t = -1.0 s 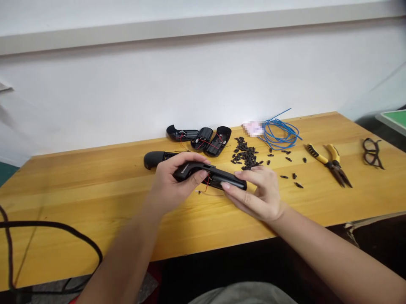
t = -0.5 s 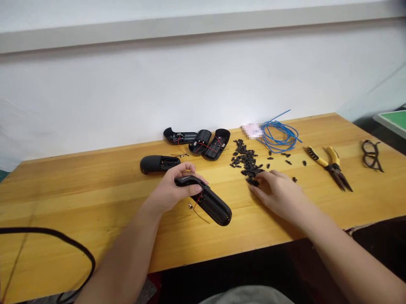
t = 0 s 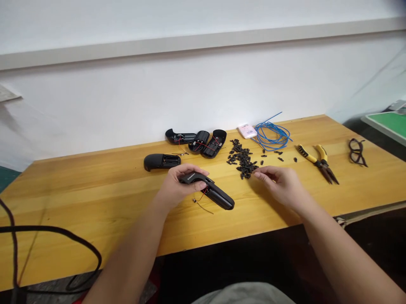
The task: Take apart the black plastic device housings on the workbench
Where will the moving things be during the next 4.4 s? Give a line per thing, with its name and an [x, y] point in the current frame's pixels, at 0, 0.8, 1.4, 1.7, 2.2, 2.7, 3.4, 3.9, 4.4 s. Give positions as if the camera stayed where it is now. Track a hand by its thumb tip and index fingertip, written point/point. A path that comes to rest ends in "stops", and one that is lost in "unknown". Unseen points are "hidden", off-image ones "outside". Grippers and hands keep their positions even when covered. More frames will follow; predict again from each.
black plastic housing with wires: [209, 188] [205, 191] [196, 171] [196, 171] [193, 174] [193, 176] [192, 180] [194, 182] [199, 178]
small black plastic switch cap: [252, 174] hidden hidden hidden [203, 170] [202, 170] [201, 174] hidden hidden
left hand: [209, 185]/[202, 175] [204, 187]/[198, 166] [197, 158]/[188, 154] [196, 159]/[197, 163] [199, 166]/[199, 177] [201, 167]/[202, 174] [200, 173]/[202, 173] [207, 187]/[206, 178] [199, 198]/[200, 164]
right hand: [254, 173]/[253, 177] [200, 170]/[210, 183] [202, 163]/[202, 177] [201, 163]/[204, 176] [201, 161]/[205, 172] [200, 164]/[204, 172] [199, 172]/[205, 173] [201, 180]/[195, 157] [203, 204]/[208, 154]

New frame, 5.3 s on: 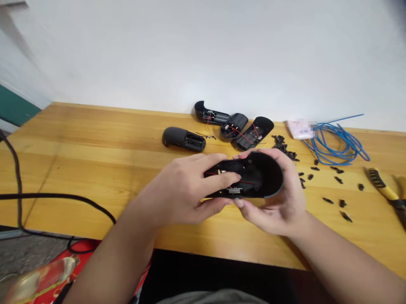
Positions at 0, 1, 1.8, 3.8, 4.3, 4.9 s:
black plastic housing with wires: [242, 177] [248, 185] [240, 178] hidden hidden hidden
black plastic housing with wires: [184, 139] [184, 139] [184, 139] [210, 147] [220, 156] [230, 158]
left hand: [228, 200]/[237, 181] [246, 222]/[238, 169] [246, 229]/[245, 165] [212, 148]/[202, 157] [212, 144]/[207, 157] [200, 139]/[222, 158]
right hand: [234, 200]/[255, 152] [229, 210]/[252, 160] [225, 202]/[245, 159] [326, 192]/[325, 184] [269, 167]/[269, 170] [279, 167]/[276, 171]

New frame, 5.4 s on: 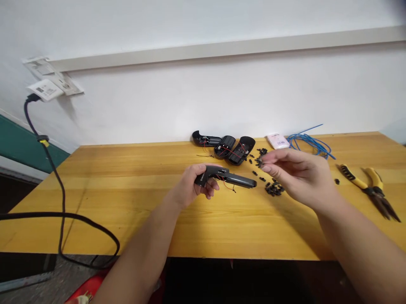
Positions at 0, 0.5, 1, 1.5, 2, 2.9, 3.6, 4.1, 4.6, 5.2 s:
black plastic housing with wires: [225, 177] [227, 176] [227, 178] [224, 178] [228, 178] [233, 187] [229, 186] [239, 188] [237, 190] [241, 187]
small black plastic switch cap: [261, 164] [250, 168] [239, 173] [236, 179] [236, 179] hidden hidden hidden hidden hidden
left hand: [205, 166]/[220, 170] [223, 171]/[220, 162] [227, 186]/[230, 173] [225, 185]/[227, 175] [228, 185]/[233, 174] [233, 190]/[239, 182] [231, 189]/[237, 181] [230, 183]/[234, 179] [228, 184]/[233, 182] [234, 190]/[236, 177]
right hand: [262, 166]/[262, 162] [235, 163]/[229, 162] [243, 178]/[234, 166] [240, 185]/[241, 183] [236, 182]/[238, 186] unknown

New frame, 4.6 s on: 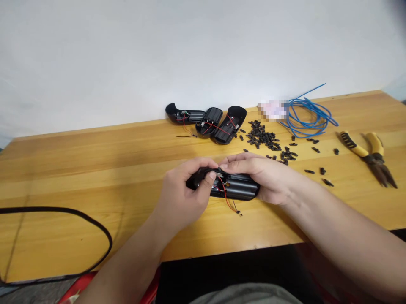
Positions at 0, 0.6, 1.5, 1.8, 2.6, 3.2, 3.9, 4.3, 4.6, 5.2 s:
black plastic housing with wires: [224, 183] [228, 181] [229, 178] [229, 175] [224, 191] [223, 185] [229, 200] [231, 186] [226, 183] [215, 193]
left hand: [213, 174]/[218, 170] [220, 182]/[221, 164] [220, 183]/[224, 166] [221, 171]/[230, 182] [220, 172]/[229, 196] [225, 187]/[227, 182] [222, 224]/[230, 202] [227, 208]/[229, 186] [213, 171]/[232, 176] [206, 172]/[224, 201]
right hand: [219, 170]/[220, 170] [224, 169]/[221, 165] [225, 197]/[224, 160] [225, 184]/[228, 174] [221, 178]/[220, 176] [218, 190]/[216, 174] [233, 219]/[220, 191] [235, 201]/[217, 174] [235, 199]/[222, 147] [223, 205]/[210, 175]

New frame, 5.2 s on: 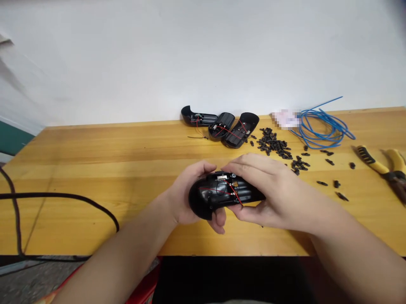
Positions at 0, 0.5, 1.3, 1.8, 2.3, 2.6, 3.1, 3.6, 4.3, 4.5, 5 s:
black plastic housing with wires: [226, 191] [226, 192] [228, 158] [236, 152] [238, 158] [234, 158] [235, 157] [241, 160] [239, 158] [238, 158] [231, 163]
left hand: [218, 170]/[234, 199] [216, 163]/[233, 201] [209, 152]/[217, 143] [230, 173]/[234, 144] [229, 175]/[229, 151] [226, 174]/[227, 152] [222, 178]/[226, 151] unknown
right hand: [232, 203]/[222, 172] [226, 211]/[219, 169] [248, 185]/[236, 165] [234, 169]/[235, 165] [234, 174]/[234, 176] [234, 176]/[234, 178] [231, 179]/[235, 179] [233, 182]/[239, 184] [234, 173]/[235, 176] [232, 170]/[232, 177] [228, 172]/[224, 179]

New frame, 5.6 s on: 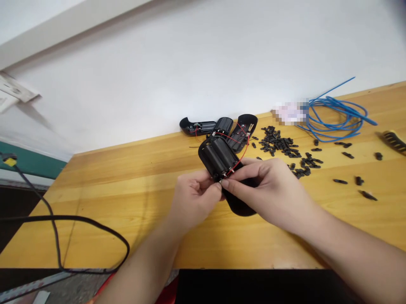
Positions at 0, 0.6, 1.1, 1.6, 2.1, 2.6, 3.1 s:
black plastic housing with wires: [227, 172] [240, 168] [237, 169] [231, 169] [224, 165] [237, 165] [235, 163]
left hand: [225, 185]/[234, 181] [224, 179]/[234, 166] [225, 179]/[233, 167] [225, 179]/[236, 173] [222, 176]/[230, 177] [218, 175]/[232, 159] [220, 162]/[247, 159]
right hand: [224, 183]/[221, 191] [233, 175]/[232, 186] [230, 174]/[228, 184] [227, 177]/[222, 184] [223, 174]/[219, 182] [229, 180]/[230, 184] [226, 170]/[225, 176]

